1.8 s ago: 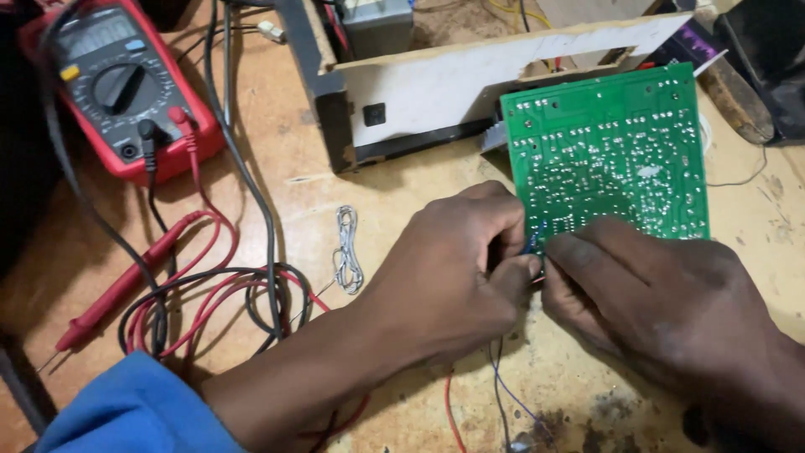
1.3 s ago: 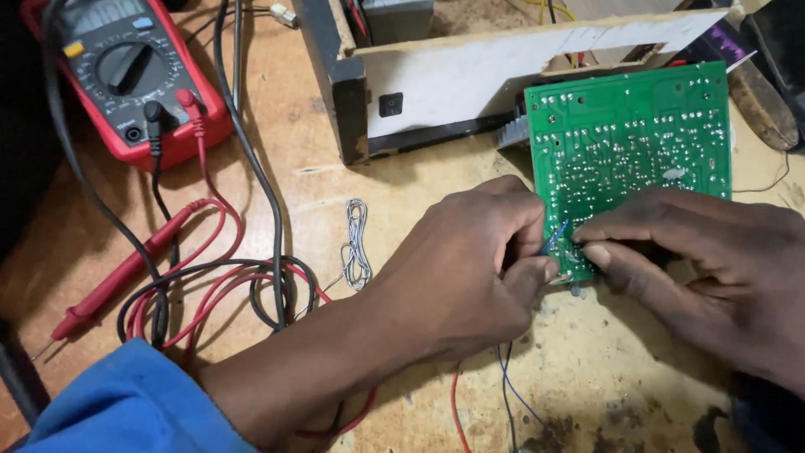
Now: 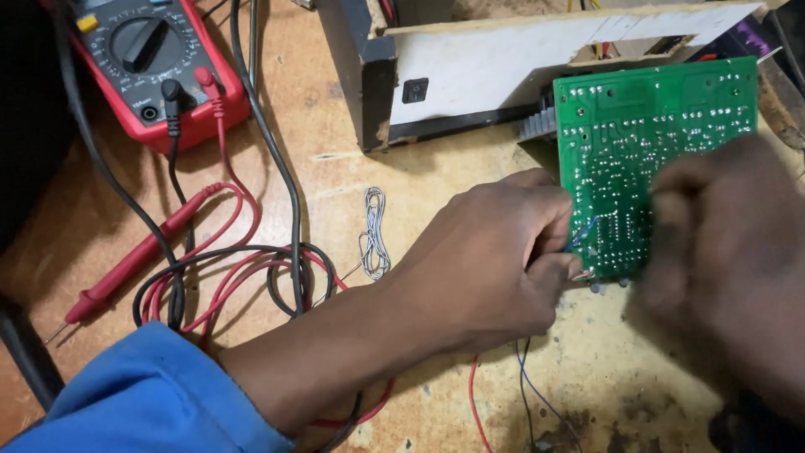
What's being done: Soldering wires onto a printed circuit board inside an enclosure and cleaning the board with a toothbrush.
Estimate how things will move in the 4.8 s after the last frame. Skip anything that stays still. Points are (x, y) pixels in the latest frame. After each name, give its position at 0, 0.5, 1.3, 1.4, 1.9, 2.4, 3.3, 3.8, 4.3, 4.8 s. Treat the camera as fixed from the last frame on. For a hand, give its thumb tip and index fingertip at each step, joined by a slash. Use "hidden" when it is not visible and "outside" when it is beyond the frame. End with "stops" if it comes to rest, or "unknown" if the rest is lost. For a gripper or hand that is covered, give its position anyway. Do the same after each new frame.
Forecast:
green printed circuit board: (654, 164) (663, 157) (656, 162) (657, 161) (659, 160) (658, 158) (655, 160) (666, 166) (686, 165) (686, 168)
thin blue, black and red wires: (519, 362) (527, 360) (524, 366) (522, 368) (522, 370) (521, 365) (520, 368) (523, 360) (540, 330) (542, 301)
left hand: (569, 265)/(540, 264) (570, 262)/(542, 260) (555, 266)/(539, 263) (556, 266)/(540, 263) (562, 264)/(543, 261) (559, 266)/(545, 257) (562, 268)/(546, 259) (568, 264)/(533, 261) (585, 268)/(540, 273) (590, 246)/(558, 266)
right hand: (651, 212)/(664, 207) (620, 272)/(606, 213) (639, 294)/(597, 237) (627, 281)/(595, 238) (642, 255)/(604, 221) (607, 283)/(597, 239) (620, 272)/(602, 236) (642, 332)/(603, 281) (619, 317)/(628, 300) (633, 320)/(630, 306)

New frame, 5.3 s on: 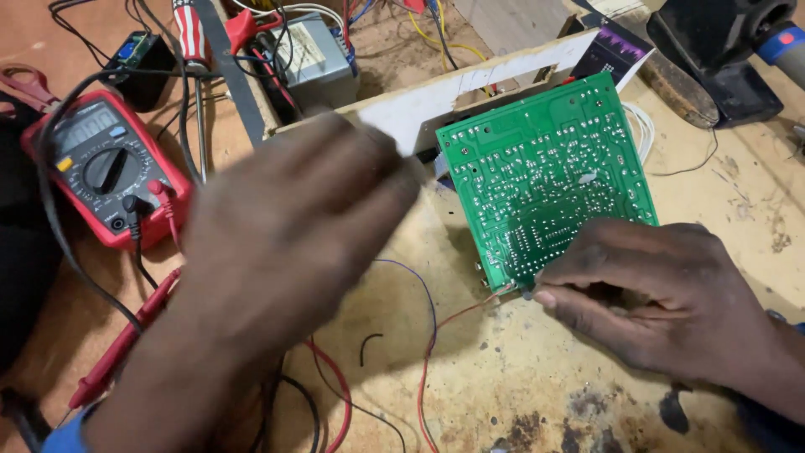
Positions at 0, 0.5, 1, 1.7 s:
thin blue, black and red wires: (428, 308) (436, 336) (440, 341) (454, 363)
left hand: (375, 177)/(407, 164) (404, 250)/(431, 235) (442, 252)/(452, 238) (487, 265)/(508, 240)
right hand: (544, 305)/(544, 293) (558, 291)/(528, 264) (554, 292)/(541, 267) (634, 189)/(636, 210)

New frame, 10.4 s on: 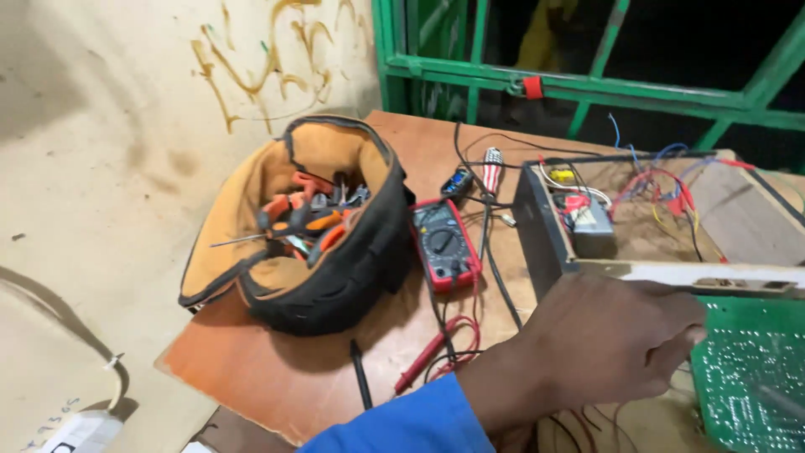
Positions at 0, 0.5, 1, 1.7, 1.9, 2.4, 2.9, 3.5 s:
blue and grey soldering iron: hidden hidden (658, 340) (615, 356) (608, 359) (660, 362) outside outside
green toothbrush: hidden hidden hidden hidden hidden (325, 157) (545, 322) (586, 371)
left hand: (691, 334)/(677, 335) (396, 263)/(405, 212) (319, 237)/(316, 235) (324, 235)/(321, 236) (320, 222)/(308, 226) (334, 187)/(312, 186) (555, 320)/(509, 321) (546, 378)/(551, 374)

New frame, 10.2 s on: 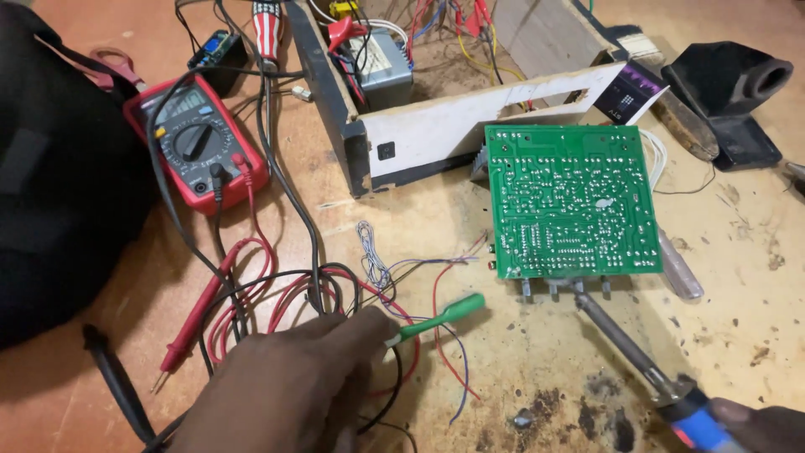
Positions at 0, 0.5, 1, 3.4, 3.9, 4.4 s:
blue and grey soldering iron: hidden hidden (630, 375) hidden (625, 393) (611, 377)
green toothbrush: (418, 327) (432, 332) (413, 294) (453, 292) (415, 289) (431, 272)
left hand: (334, 421)/(381, 358) (350, 420)/(382, 376) (336, 351)/(384, 306) (392, 357)/(420, 318) (355, 381)/(386, 302) (389, 318)/(399, 298)

